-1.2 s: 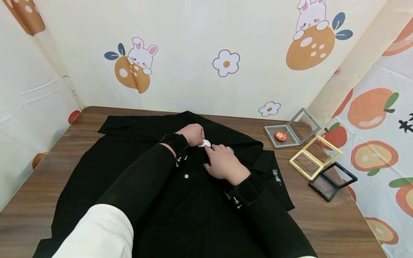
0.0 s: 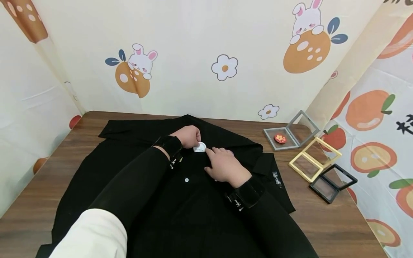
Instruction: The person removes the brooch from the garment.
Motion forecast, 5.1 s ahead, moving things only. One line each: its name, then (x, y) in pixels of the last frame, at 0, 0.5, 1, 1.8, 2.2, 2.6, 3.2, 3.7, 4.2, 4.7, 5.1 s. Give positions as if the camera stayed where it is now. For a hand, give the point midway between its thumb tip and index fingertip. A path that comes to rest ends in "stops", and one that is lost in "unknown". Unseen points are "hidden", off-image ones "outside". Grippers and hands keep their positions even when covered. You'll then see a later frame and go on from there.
dark red round picture brooch with white back: (200, 147) (199, 142) (203, 134) (204, 137) (203, 140) (204, 142) (206, 143) (206, 143) (204, 141) (203, 141) (207, 147)
left hand: (197, 144) (198, 138) (199, 132) (199, 138) (197, 142) (197, 144) (199, 145) (199, 146) (197, 144) (197, 142) (201, 149)

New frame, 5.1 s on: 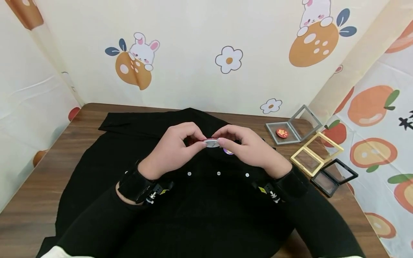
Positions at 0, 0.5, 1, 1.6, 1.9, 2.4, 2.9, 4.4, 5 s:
dark red round picture brooch with white back: (212, 143) (216, 149) (216, 153) (220, 156) (225, 158) (253, 162) (291, 151) (306, 158) (306, 159)
left hand: (206, 145) (209, 150) (210, 153) (213, 155) (210, 156) (201, 155) (198, 158) stops
right hand: (216, 139) (214, 146) (215, 153) (217, 156) (223, 160) (250, 166) (286, 153) (310, 162) (311, 165)

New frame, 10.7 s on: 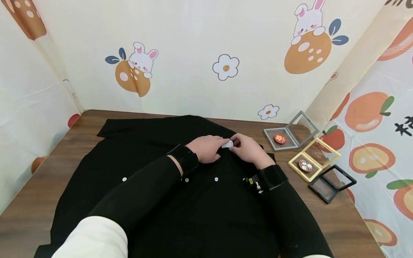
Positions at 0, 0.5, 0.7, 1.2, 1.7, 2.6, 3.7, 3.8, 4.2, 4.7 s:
right hand: (231, 144) (226, 152) (225, 155) (225, 160) stops

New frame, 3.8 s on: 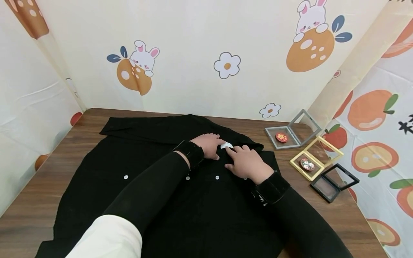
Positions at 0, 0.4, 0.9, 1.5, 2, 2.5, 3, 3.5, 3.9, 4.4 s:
purple and yellow round brooch with white back: (226, 145) (227, 146) (226, 146) (228, 145) (227, 145) (227, 145) (222, 144) (219, 144) (218, 142) (217, 137)
left hand: (222, 150) (222, 150) (226, 144) (223, 145) (223, 144) (222, 144) (219, 143) (215, 141) (215, 139) (210, 136)

